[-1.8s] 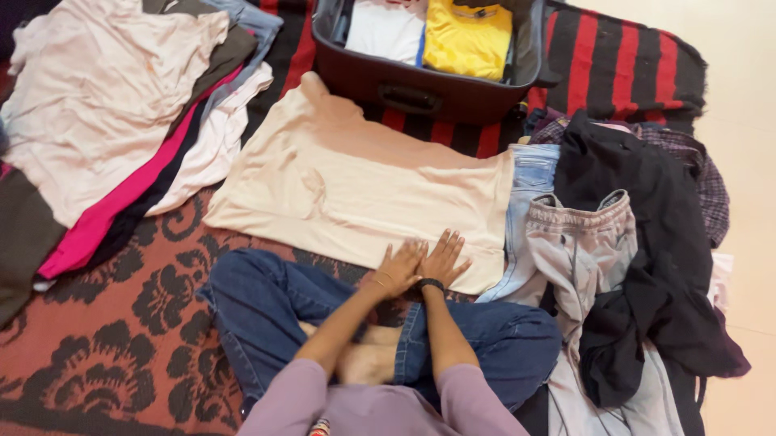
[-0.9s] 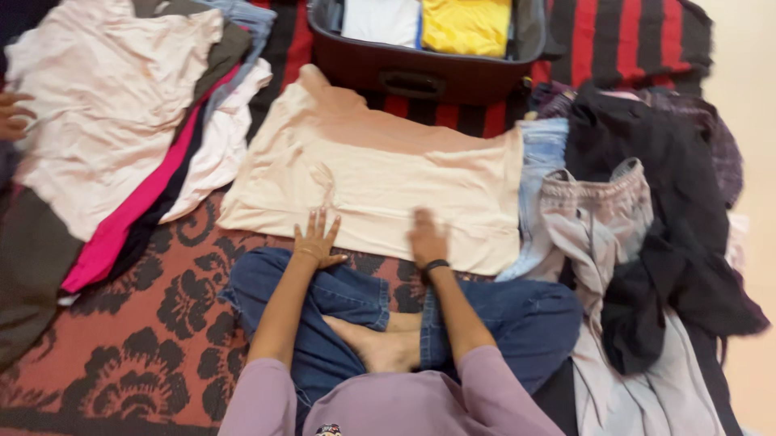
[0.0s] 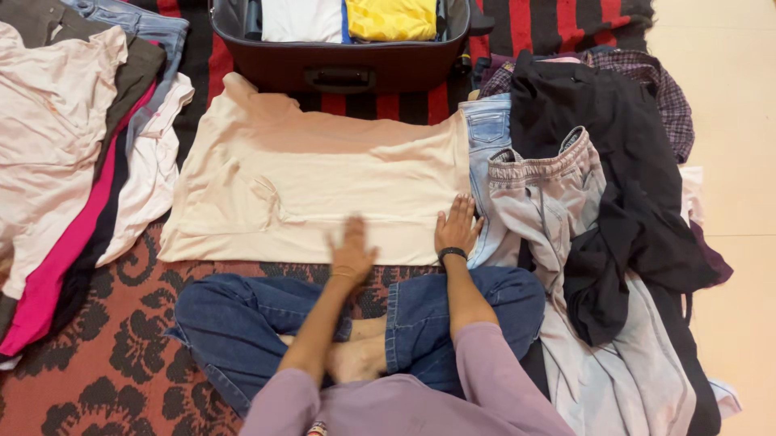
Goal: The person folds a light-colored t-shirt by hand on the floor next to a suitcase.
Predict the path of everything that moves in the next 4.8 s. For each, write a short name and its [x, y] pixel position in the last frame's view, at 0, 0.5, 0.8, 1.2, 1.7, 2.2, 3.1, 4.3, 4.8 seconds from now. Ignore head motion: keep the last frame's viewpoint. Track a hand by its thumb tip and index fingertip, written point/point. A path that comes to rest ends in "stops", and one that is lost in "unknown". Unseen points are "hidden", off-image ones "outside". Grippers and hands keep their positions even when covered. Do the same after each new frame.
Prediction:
cream t-shirt: [318, 184] [316, 184] [319, 188] [316, 183] [304, 190] [295, 184] [295, 189] [290, 190] [289, 190]
left hand: [377, 245]/[360, 217] [287, 245]/[264, 215] [238, 242]/[204, 221] [258, 245]/[230, 216] [256, 239]/[225, 208] [215, 207]/[197, 195] [246, 233]/[222, 205] [254, 243]/[216, 213] [261, 249]/[224, 216]
right hand: [441, 213]/[459, 196] [443, 214]/[461, 196] [441, 213]/[459, 195] [376, 226]/[397, 207] [254, 177]/[262, 152] [226, 196]/[222, 180] [323, 233]/[335, 207] [398, 223]/[416, 200] [354, 222]/[375, 200]

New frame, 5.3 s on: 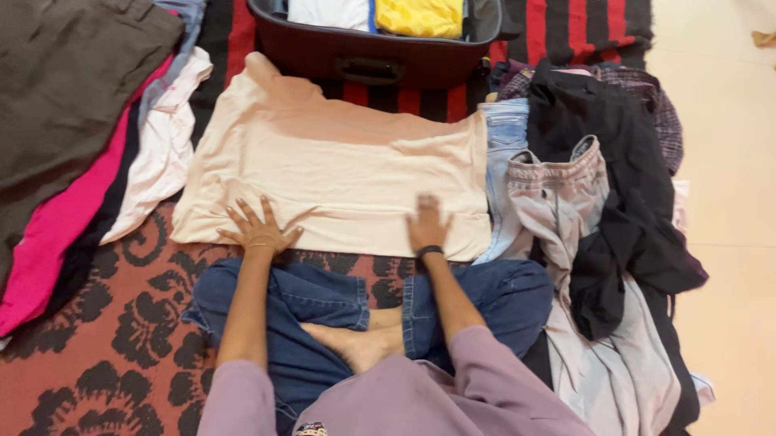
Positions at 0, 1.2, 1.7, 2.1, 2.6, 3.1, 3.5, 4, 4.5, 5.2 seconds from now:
cream t-shirt: [335, 172] [346, 176] [342, 173] [340, 181] [342, 171] [335, 170] [338, 174] [331, 177] [352, 179] [336, 200]
left hand: [303, 228]/[262, 196] [398, 234]/[379, 200] [347, 229]/[328, 201] [416, 258]/[405, 225] [394, 266]/[384, 228] [212, 206]/[180, 218] [211, 223]/[193, 228] [208, 241]/[164, 248] [265, 115]/[263, 102] [254, 136]/[258, 135]
right hand: [407, 214]/[420, 192] [447, 209]/[467, 192] [448, 209]/[467, 193] [435, 212]/[453, 195] [405, 219]/[411, 195] [442, 255]/[447, 235] [443, 241]/[445, 239] [443, 252]/[446, 241] [470, 152]/[469, 132] [467, 153]/[469, 153]

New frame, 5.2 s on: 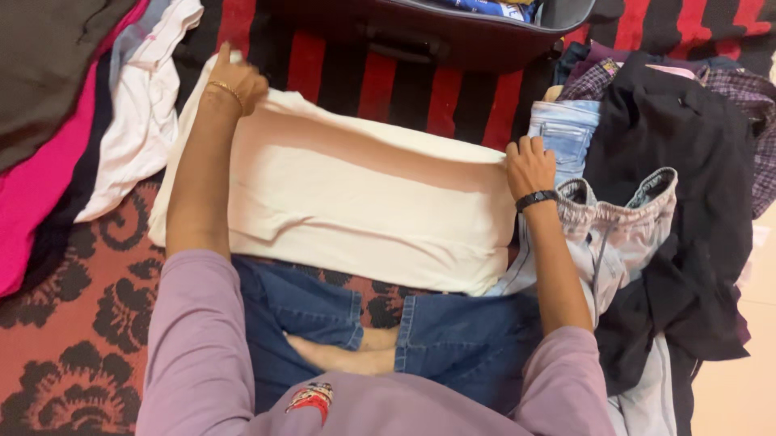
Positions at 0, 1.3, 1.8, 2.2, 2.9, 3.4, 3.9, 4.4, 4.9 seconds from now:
cream t-shirt: [339, 191] [360, 211] [354, 203] [359, 206] [342, 211] [334, 208] [335, 206] [335, 210] [339, 204]
left hand: [246, 93]/[252, 90] [223, 145]/[209, 128] [204, 102]/[190, 108] [214, 111]/[206, 112] [288, 160]/[268, 129] [330, 184]/[311, 145] [331, 189]/[307, 151] [375, 199]/[352, 159] [435, 204]/[436, 167]
right hand: [510, 157]/[513, 157] [454, 212]/[443, 199] [285, 204]/[272, 188] [289, 172]/[286, 152] [298, 176]/[305, 147] [434, 196]/[462, 172] [474, 192]/[504, 170] [462, 199]/[488, 173] [486, 197]/[515, 173]

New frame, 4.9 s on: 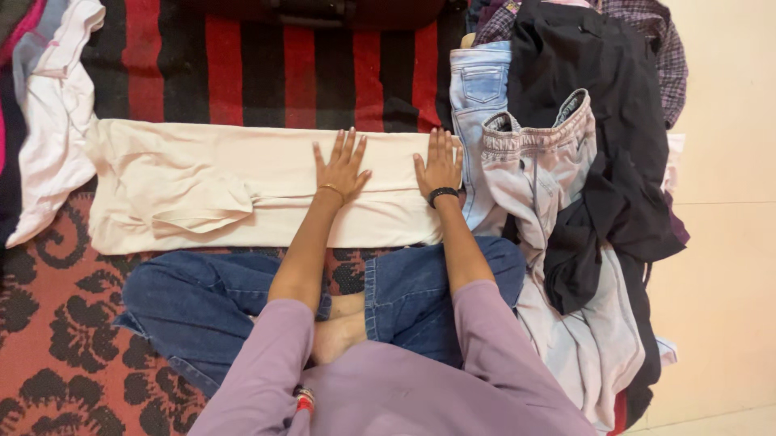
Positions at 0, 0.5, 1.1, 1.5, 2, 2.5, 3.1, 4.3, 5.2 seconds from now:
left hand: [369, 172]/[362, 135] [276, 185]/[254, 152] [276, 186]/[251, 153] [368, 178]/[352, 143] [305, 209]/[286, 177] [300, 202]/[282, 169] [338, 192]/[341, 188] [332, 189]/[325, 156] [250, 193]/[254, 189]
right hand: [416, 156]/[437, 130] [397, 158]/[422, 132] [412, 167]/[439, 144] [423, 170]/[446, 146] [370, 178]/[387, 148] [409, 175]/[426, 146] [446, 177]/[446, 176] [414, 162]/[437, 138] [407, 164]/[432, 140]

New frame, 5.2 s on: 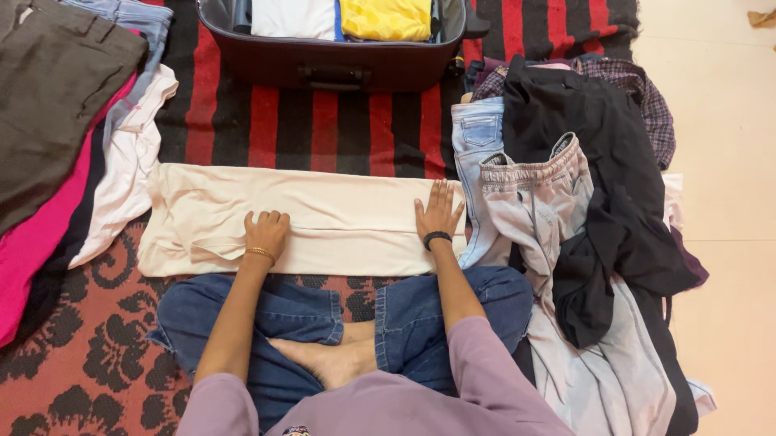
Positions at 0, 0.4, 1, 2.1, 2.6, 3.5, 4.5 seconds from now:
cream t-shirt: [303, 223] [301, 223] [306, 233] [316, 204] [319, 209] [317, 208] [313, 201]
left hand: [279, 225]/[283, 222] [282, 223]/[283, 221] [349, 233]/[343, 202] [223, 226]/[221, 217] [225, 245]/[194, 223] [199, 232]/[196, 226] [202, 185]/[197, 182]
right hand: [416, 202]/[438, 181] [415, 203]/[438, 182] [419, 210]/[441, 192] [330, 268]/[342, 243] [265, 230]/[252, 208] [274, 224]/[270, 221] [286, 193]/[288, 175]

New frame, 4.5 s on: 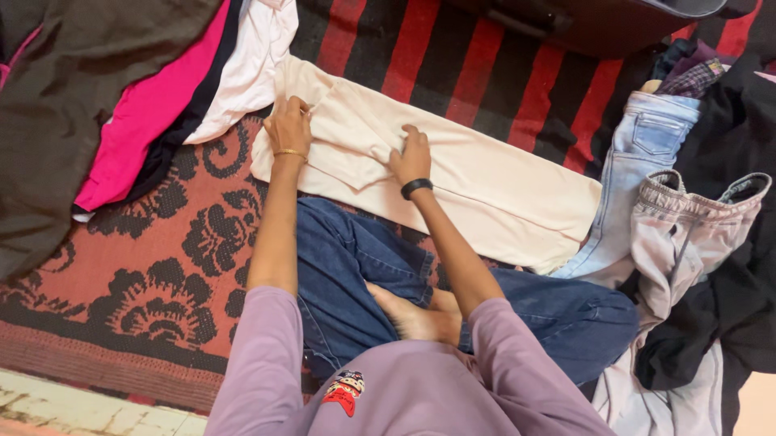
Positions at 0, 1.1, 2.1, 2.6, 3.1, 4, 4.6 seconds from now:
cream t-shirt: [424, 167] [425, 184] [424, 196] [423, 195] [420, 193] stops
left hand: [310, 114]/[306, 109] [354, 161]/[346, 121] [421, 247]/[417, 184] stops
right hand: [397, 149]/[405, 128] [501, 193]/[534, 176] [511, 208]/[542, 191] [512, 207]/[543, 189] [511, 205]/[541, 188] [446, 213]/[465, 184] [534, 220]/[566, 208]

